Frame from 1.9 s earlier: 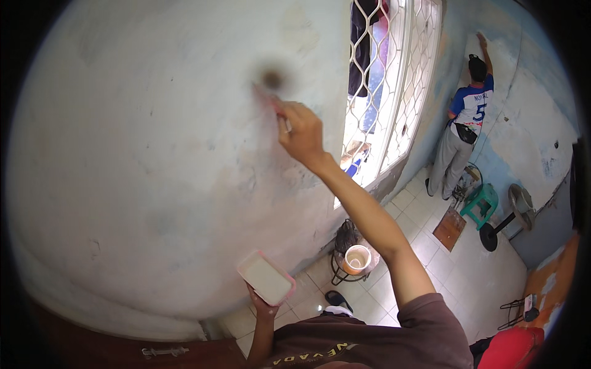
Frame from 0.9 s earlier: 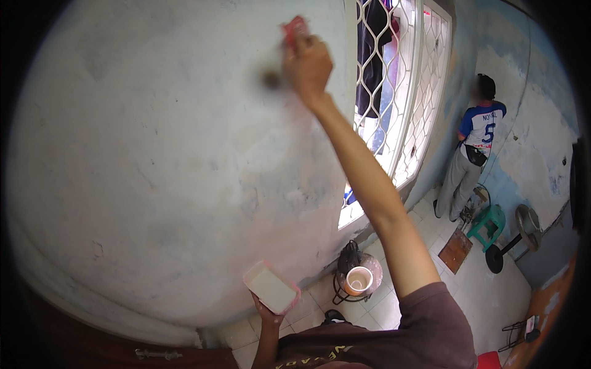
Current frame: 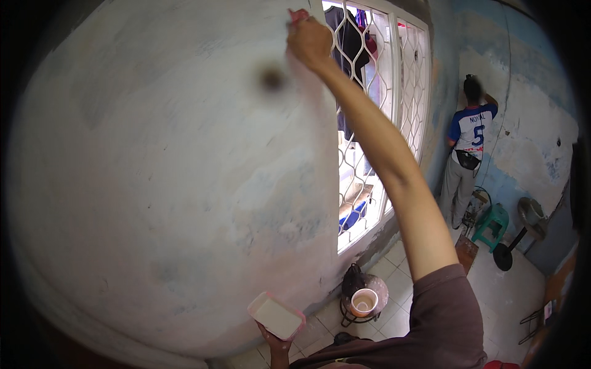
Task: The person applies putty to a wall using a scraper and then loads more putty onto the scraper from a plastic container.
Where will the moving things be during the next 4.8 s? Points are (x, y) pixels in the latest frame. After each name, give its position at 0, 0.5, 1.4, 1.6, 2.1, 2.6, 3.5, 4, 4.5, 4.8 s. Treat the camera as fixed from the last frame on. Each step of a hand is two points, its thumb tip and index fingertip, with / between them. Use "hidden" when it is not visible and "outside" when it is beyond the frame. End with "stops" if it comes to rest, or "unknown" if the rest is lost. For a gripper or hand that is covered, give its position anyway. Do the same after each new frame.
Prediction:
red plastic putty scraper: (297, 17) (332, 5) (278, 115) (301, 129) (273, 85) (250, 154) (270, 151) (301, 145) (229, 241) (287, 162)
pink rectangular putty container: (276, 316) (282, 310) (277, 320) (275, 321) (268, 323) (265, 329) stops
left hand: (268, 319)/(268, 307) (276, 313)/(271, 301) (257, 323)/(267, 311) (255, 325)/(265, 313) (250, 327)/(258, 314) (245, 331)/(255, 319) (247, 335)/(257, 322) stops
right hand: (291, 23)/(295, 22) (326, 6)/(330, 13) (285, 107)/(283, 111) (306, 123)/(306, 126) (278, 96)/(277, 84) (262, 161)/(252, 147) (267, 163)/(271, 146) (301, 147)/(301, 135) (243, 256)/(233, 240) (282, 179)/(286, 160)

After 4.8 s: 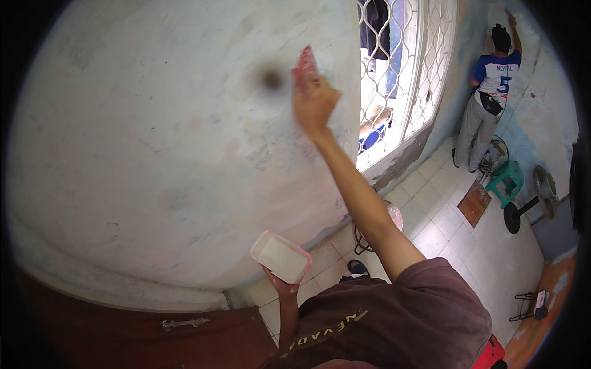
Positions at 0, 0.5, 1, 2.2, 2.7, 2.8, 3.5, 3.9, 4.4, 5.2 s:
red plastic putty scraper: (306, 69) (330, 76) (277, 155) (264, 197) (261, 251) (258, 260) (234, 291) stops
pink rectangular putty container: (281, 257) (278, 257) (278, 256) (269, 258) (263, 265) (260, 271) (250, 298) (246, 299) stops
left hand: (264, 264)/(271, 250) (263, 264)/(267, 250) (263, 263)/(266, 249) (252, 264)/(255, 251) (238, 273)/(253, 256) (235, 278)/(249, 261) (229, 306)/(237, 288) (224, 308)/(234, 288) (226, 303)/(234, 286) (224, 307)/(231, 292)
right hand: (300, 87)/(304, 67) (331, 87)/(332, 72) (281, 161)/(275, 150) (265, 200)/(262, 192) (265, 246)/(267, 244) (262, 259)/(262, 253) (236, 290)/(239, 288) (236, 296)/(238, 293) stops

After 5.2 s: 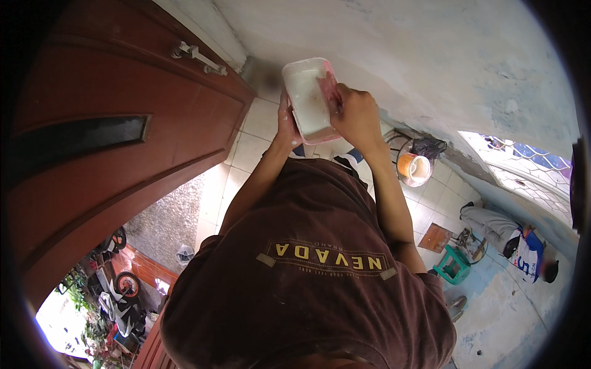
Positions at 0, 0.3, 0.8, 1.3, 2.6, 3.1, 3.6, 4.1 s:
red plastic putty scraper: (329, 90) (327, 88) (339, 89) (314, 92) (321, 88) (322, 95) (316, 97) (311, 102)
right hand: (333, 99)/(338, 100) (328, 99)/(331, 92) (342, 93)/(346, 93) (320, 101)/(323, 95) (327, 96)/(329, 92) (325, 101)/(333, 101) (325, 102)/(330, 99) (320, 110)/(319, 104)

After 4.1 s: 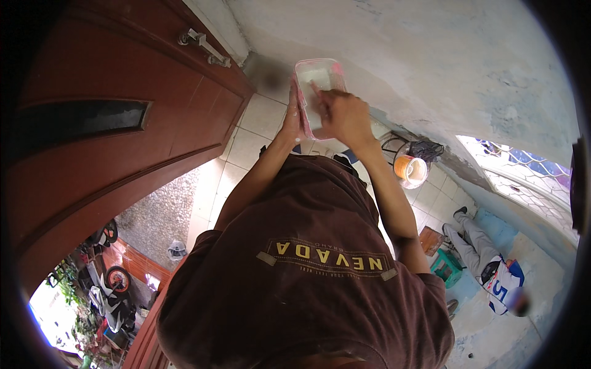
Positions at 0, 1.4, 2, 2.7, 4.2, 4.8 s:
red plastic putty scraper: (317, 96) (323, 105) (323, 105) (322, 100) (402, 126) (443, 140)
pink rectangular putty container: (320, 99) (315, 100) (315, 101) (314, 103) (378, 119) (416, 136)
right hand: (326, 105)/(325, 99) (331, 98)/(337, 97) (332, 99)/(339, 96) (330, 104)/(332, 96) (408, 129)/(411, 123) (444, 147)/(446, 140)

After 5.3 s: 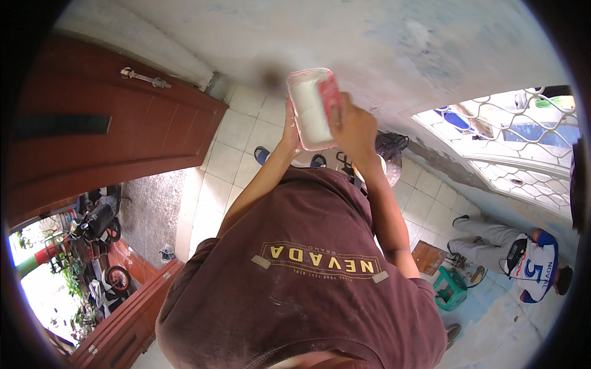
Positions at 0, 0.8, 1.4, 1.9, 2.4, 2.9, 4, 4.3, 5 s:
red plastic putty scraper: (330, 97) (332, 103) (341, 102) (333, 98) (345, 103) (328, 108) (321, 115) (320, 114) (336, 110)
pink rectangular putty container: (313, 109) (319, 110) (322, 115) stops
left hand: (288, 94)/(319, 88) (311, 99)/(327, 90) (292, 99)/(327, 91) (287, 100)/(322, 91) (290, 101)/(325, 95) stops
right hand: (334, 105)/(340, 102) (336, 120)/(344, 116) (343, 121)/(349, 108) (338, 115)/(343, 106) (348, 114)/(352, 111) (334, 124)/(338, 110) (326, 129)/(327, 111) (326, 126)/(331, 121) (341, 120)/(346, 120)

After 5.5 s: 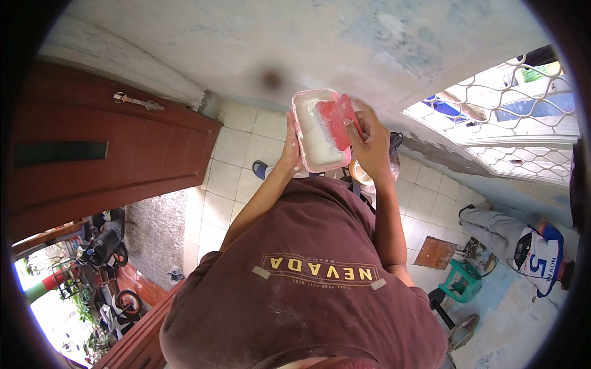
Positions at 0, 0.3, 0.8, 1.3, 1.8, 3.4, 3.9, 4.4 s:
red plastic putty scraper: (337, 121) (333, 134) (324, 126) (327, 122) (330, 123) (360, 84) (365, 82) (345, 107)
pink rectangular putty container: (320, 130) (318, 132) (316, 137) (310, 139) (313, 136) (321, 144) (319, 145) (316, 131)
left hand: (286, 114)/(319, 110) (283, 114)/(317, 111) (283, 117)/(317, 114) (278, 119)/(308, 115) (281, 115)/(307, 111) (304, 111)/(328, 115) (303, 112)/(330, 114) (285, 110)/(313, 106)
right hand: (350, 122)/(348, 109) (356, 136)/(347, 122) (344, 128)/(346, 124) (346, 124)/(342, 127) (349, 124)/(345, 127) (379, 92)/(377, 96) (383, 92)/(382, 94) (364, 115)/(363, 118)

